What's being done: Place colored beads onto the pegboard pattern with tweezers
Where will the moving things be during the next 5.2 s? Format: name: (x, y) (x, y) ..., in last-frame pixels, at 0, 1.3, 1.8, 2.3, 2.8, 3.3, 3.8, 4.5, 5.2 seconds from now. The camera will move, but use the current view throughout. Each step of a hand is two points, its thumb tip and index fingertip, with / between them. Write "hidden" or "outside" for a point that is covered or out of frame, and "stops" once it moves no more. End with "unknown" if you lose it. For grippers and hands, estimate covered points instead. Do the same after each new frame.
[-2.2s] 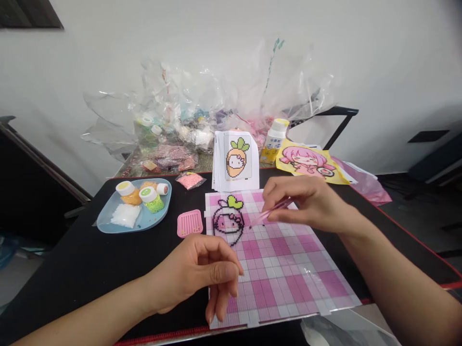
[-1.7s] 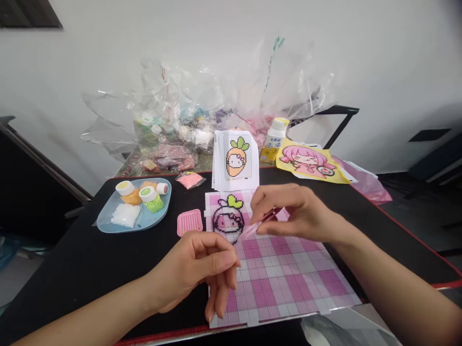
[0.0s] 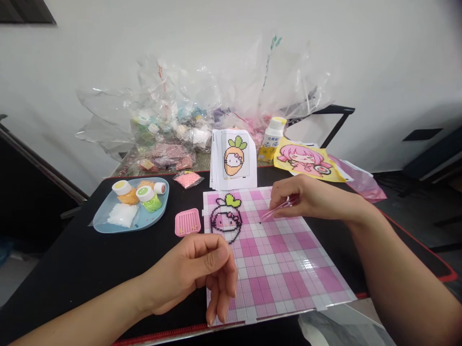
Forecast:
pink tweezers: (276, 210) (247, 232) (253, 182) (252, 194) (253, 190) (266, 167) (256, 180) (254, 194) (252, 196)
left hand: (238, 248)/(232, 280) (242, 242)/(237, 258) unknown
right hand: (271, 219)/(277, 217) (246, 244)/(243, 238) (255, 186)/(258, 188) (242, 195)/(245, 198) (247, 190)/(250, 193) (266, 171)/(257, 164) (253, 181)/(251, 183) (245, 194)/(247, 197) (244, 197)/(248, 200)

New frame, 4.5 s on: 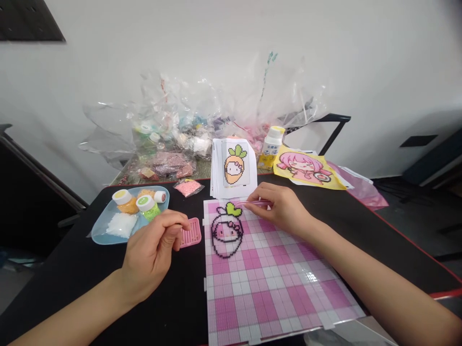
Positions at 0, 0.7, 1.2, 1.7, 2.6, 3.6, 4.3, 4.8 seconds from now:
pink tweezers: (255, 203) (253, 205) (253, 205) (253, 205) (253, 206) (227, 222) (216, 227) (255, 198)
left hand: (176, 225)/(190, 228) (180, 227)/(190, 230) (182, 228)/(190, 228) (181, 228)/(190, 229) (182, 230)/(191, 231) (187, 218)/(190, 225) (188, 227)/(198, 230) (189, 225)/(197, 228)
right hand: (246, 204)/(249, 206) (245, 206)/(249, 209) (245, 207)/(248, 209) (245, 206)/(249, 208) (245, 206)/(249, 209) (223, 226)/(225, 226) (221, 229)/(212, 228) (249, 199)/(253, 200)

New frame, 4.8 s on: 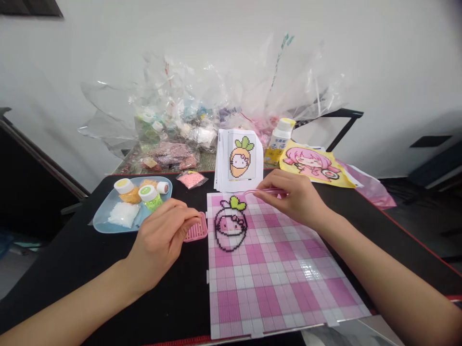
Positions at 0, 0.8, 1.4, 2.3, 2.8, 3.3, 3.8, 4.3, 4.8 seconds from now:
pink tweezers: (261, 191) (258, 198) (257, 199) (235, 208) (219, 216) (252, 189) (262, 189) (257, 199) (255, 201)
right hand: (255, 192)/(259, 193) (250, 199)/(255, 200) (248, 200)/(253, 202) (231, 210)/(235, 212) (228, 218)/(215, 217) (251, 190)/(250, 193) (255, 190)/(262, 192) (249, 200)/(257, 202) (247, 201)/(255, 202)

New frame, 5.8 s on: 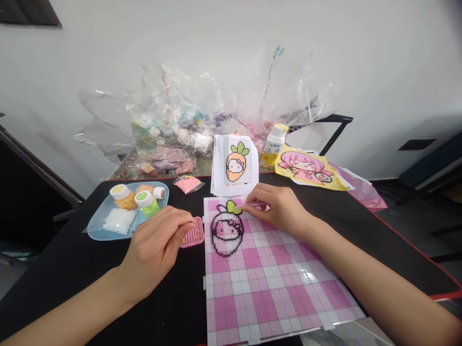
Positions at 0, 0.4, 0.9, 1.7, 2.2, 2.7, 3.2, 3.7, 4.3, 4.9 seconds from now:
pink tweezers: (251, 205) (251, 205) (251, 205) (251, 203) (215, 223) (221, 229) (220, 230) (226, 222) (222, 230) (231, 218)
left hand: (191, 223)/(197, 228) (190, 223)/(197, 227) (190, 223)/(197, 228) (188, 223)/(196, 227) (188, 220)/(196, 224) (200, 231)/(204, 238) stops
right hand: (243, 205)/(252, 208) (243, 206)/(251, 208) (243, 205)/(251, 208) (242, 206)/(250, 208) (218, 227)/(214, 227) (225, 230)/(221, 229) (225, 228)/(222, 229) (230, 224)/(227, 224) (227, 230)/(222, 230) (233, 222)/(231, 220)

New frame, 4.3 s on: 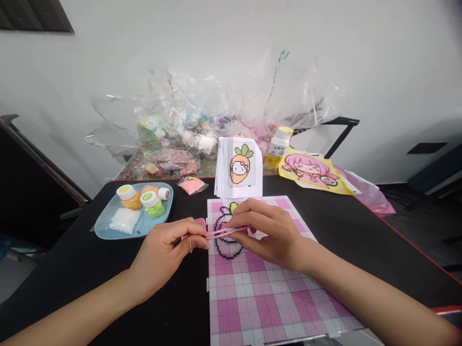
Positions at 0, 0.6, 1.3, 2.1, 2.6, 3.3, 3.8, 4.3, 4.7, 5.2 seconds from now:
pink tweezers: (227, 232) (236, 220) (227, 232) (242, 215) (261, 201) (261, 200) (260, 204) stops
left hand: (205, 234)/(209, 243) (204, 234)/(209, 241) (204, 233)/(211, 245) (204, 231)/(212, 241) (203, 226)/(208, 238) (203, 226)/(209, 232) (205, 228)/(204, 234) (208, 231)/(206, 233) (204, 221)/(206, 229) (204, 218)/(205, 228)
right hand: (232, 232)/(227, 231) (238, 224)/(235, 222) (231, 233)/(226, 232) (244, 218)/(242, 217) (259, 203)/(259, 203) (260, 202)/(261, 203) (257, 205)/(258, 207) stops

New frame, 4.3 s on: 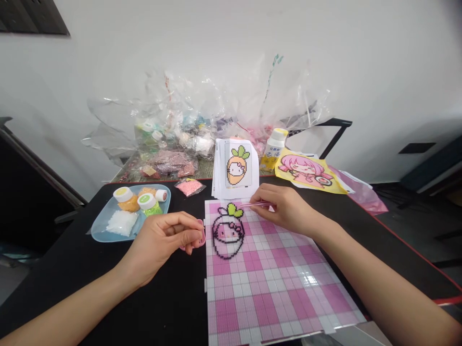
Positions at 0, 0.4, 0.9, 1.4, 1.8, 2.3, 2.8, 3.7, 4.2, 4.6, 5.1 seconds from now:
pink tweezers: (255, 205) (254, 205) (253, 206) (253, 205) (253, 205) (234, 236) (229, 245) (226, 249) (232, 240) stops
left hand: (206, 232)/(203, 234) (201, 222)/(203, 230) (202, 219)/(203, 229) (201, 228)/(205, 229) (200, 220)/(204, 225) (212, 249)/(214, 256) (211, 258)/(214, 262) (211, 256)/(214, 265) (211, 251)/(215, 261) (210, 252)/(213, 263) (211, 249)/(212, 264)
right hand: (252, 206)/(254, 208) (252, 206)/(253, 210) (251, 207)/(252, 209) (251, 207)/(252, 210) (252, 208)/(251, 209) (238, 238)/(233, 233) (236, 243)/(232, 243) (235, 244)/(230, 243) (236, 240)/(231, 240) (236, 241)/(230, 243) (233, 243)/(229, 242)

